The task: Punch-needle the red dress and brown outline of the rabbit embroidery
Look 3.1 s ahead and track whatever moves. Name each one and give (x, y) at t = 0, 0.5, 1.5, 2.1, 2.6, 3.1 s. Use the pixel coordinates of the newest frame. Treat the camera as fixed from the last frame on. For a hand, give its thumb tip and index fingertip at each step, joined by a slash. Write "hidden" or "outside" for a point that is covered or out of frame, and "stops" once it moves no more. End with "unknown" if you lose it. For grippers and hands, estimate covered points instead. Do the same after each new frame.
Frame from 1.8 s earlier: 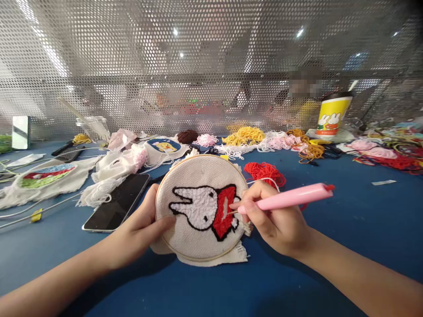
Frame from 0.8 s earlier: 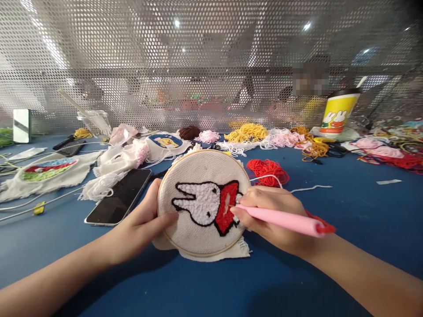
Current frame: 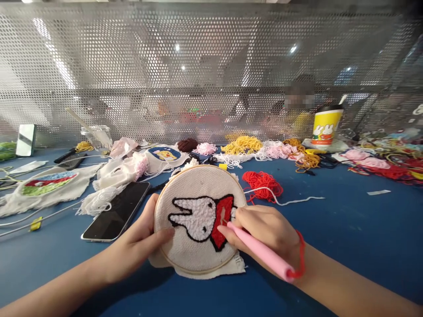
pink punch needle: (259, 250) (230, 257) (234, 234) (239, 235) (243, 235) (245, 233)
right hand: (224, 226)/(240, 241) (228, 223)/(224, 235) (239, 223)/(224, 236) unknown

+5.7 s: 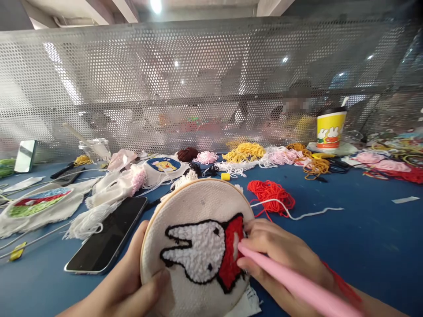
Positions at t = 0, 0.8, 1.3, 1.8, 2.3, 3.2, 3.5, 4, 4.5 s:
embroidery hoop with rabbit design: (198, 247) (200, 249) (199, 250) (200, 247) (202, 245) (200, 248) (200, 249) (197, 252) (212, 259)
pink punch needle: (294, 283) (348, 265) (302, 290) (269, 289) (350, 282) (300, 295) (302, 283) (270, 282) (301, 281)
left hand: (163, 270)/(159, 212) (164, 256)/(161, 204) (164, 269)/(164, 211) unknown
right hand: (244, 253)/(244, 261) (269, 250)/(264, 247) (244, 258)/(245, 258) (241, 245)/(231, 242) (272, 256)/(263, 255) (244, 259)/(240, 255) (243, 244)/(241, 250) (240, 240)/(227, 239) (253, 241)/(237, 244)

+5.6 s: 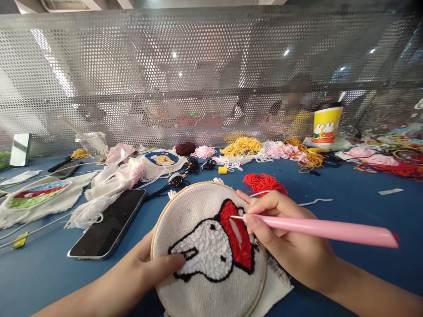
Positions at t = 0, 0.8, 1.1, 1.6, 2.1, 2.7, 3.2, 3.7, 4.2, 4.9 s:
pink punch needle: (317, 228) (320, 249) (310, 244) (290, 231) (271, 255) (300, 223) (325, 222) (321, 228) (326, 235) (303, 216)
left hand: (190, 255)/(191, 224) (190, 256)/(192, 222) (189, 253)/(186, 214) (193, 258)/(186, 210) (191, 266)/(195, 222) (190, 251)/(183, 212) (189, 250)/(186, 213) (190, 248)/(186, 208) (187, 253)/(178, 213) (188, 259)/(191, 224)
right hand: (246, 221)/(251, 223) (249, 227)/(252, 236) (240, 229)/(247, 235) (238, 224)/(237, 232) (230, 229)/(222, 229) (245, 221)/(246, 224) (262, 223)/(266, 232) (263, 230)/(263, 237) (264, 228)/(267, 240) (251, 232)/(249, 236)

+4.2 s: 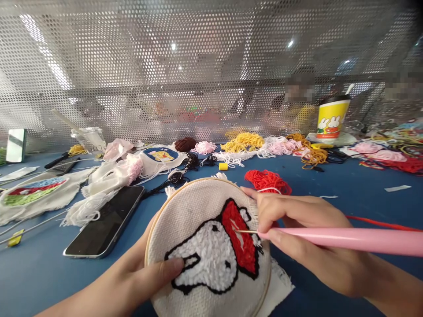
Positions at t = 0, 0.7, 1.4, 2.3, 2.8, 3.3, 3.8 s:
embroidery hoop with rabbit design: (208, 252) (207, 253) (204, 254) (201, 224) (200, 228) (198, 228) (197, 232)
pink punch needle: (340, 239) (313, 217) (327, 259) (273, 258) (332, 230) (318, 237) (284, 268)
left hand: (185, 254)/(177, 211) (186, 261)/(190, 222) (186, 264)/(183, 213) (182, 237)/(172, 193) (173, 236)/(173, 193) (170, 237)/(173, 196) (164, 259)/(167, 196)
right hand: (269, 229)/(273, 242) (255, 233)/(253, 238) (244, 238)/(248, 248) (243, 224)/(232, 230) (259, 225)/(263, 229) (250, 230)/(255, 236) (235, 245)/(231, 246)

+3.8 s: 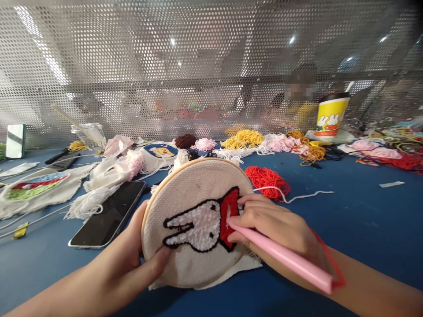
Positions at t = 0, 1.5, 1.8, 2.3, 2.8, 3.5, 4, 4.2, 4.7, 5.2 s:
pink punch needle: (279, 253) (296, 250) (275, 256) (297, 216) (305, 207) (285, 251) (272, 215) (282, 204) (316, 262) (263, 279)
left hand: (167, 248)/(169, 188) (171, 236)/(171, 183) (170, 237)/(172, 184) (172, 232)/(171, 181) (171, 229)/(171, 185) (170, 237)/(169, 182) (174, 225)/(171, 183) (173, 224)/(170, 185) (172, 225)/(168, 184) (170, 236)/(171, 183)
right hand: (234, 233)/(230, 235) (236, 229)/(241, 242) (233, 230)/(227, 238) (243, 219)/(249, 230) (249, 212)/(258, 229) (228, 242)/(238, 246) (236, 228)/(234, 232) (241, 219)/(243, 224) (256, 230)/(249, 238) (241, 238)/(232, 249)

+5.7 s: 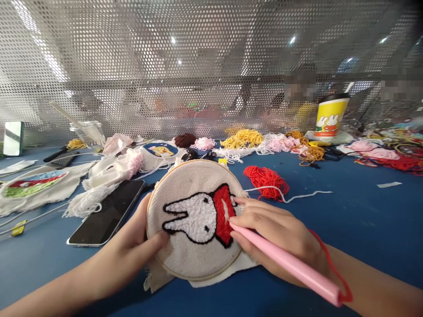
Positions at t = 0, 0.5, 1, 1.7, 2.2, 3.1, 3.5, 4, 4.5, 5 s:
embroidery hoop with rabbit design: (196, 219) (199, 219) (198, 220) (199, 220) (201, 219) (198, 221) (198, 221) (192, 234) (193, 236) (192, 237)
pink punch needle: (283, 258) (327, 255) (295, 271) (256, 271) (335, 245) (306, 267) (270, 279) (266, 259) (310, 225) (305, 231)
left hand: (173, 224)/(171, 183) (173, 221)/(172, 184) (169, 229)/(167, 181) (168, 233)/(167, 180) (173, 224)/(169, 180) (169, 233)/(166, 179) (172, 233)/(166, 177) (162, 226)/(172, 187) (169, 215)/(173, 192) (169, 214)/(174, 191)
right hand: (238, 230)/(232, 231) (258, 223)/(255, 235) (241, 230)/(240, 238) (236, 228)/(228, 228) (264, 231)/(261, 234) (243, 227)/(242, 233) (238, 225)/(235, 234) (229, 246)/(226, 236) (255, 231)/(250, 234) (250, 228)/(246, 229)

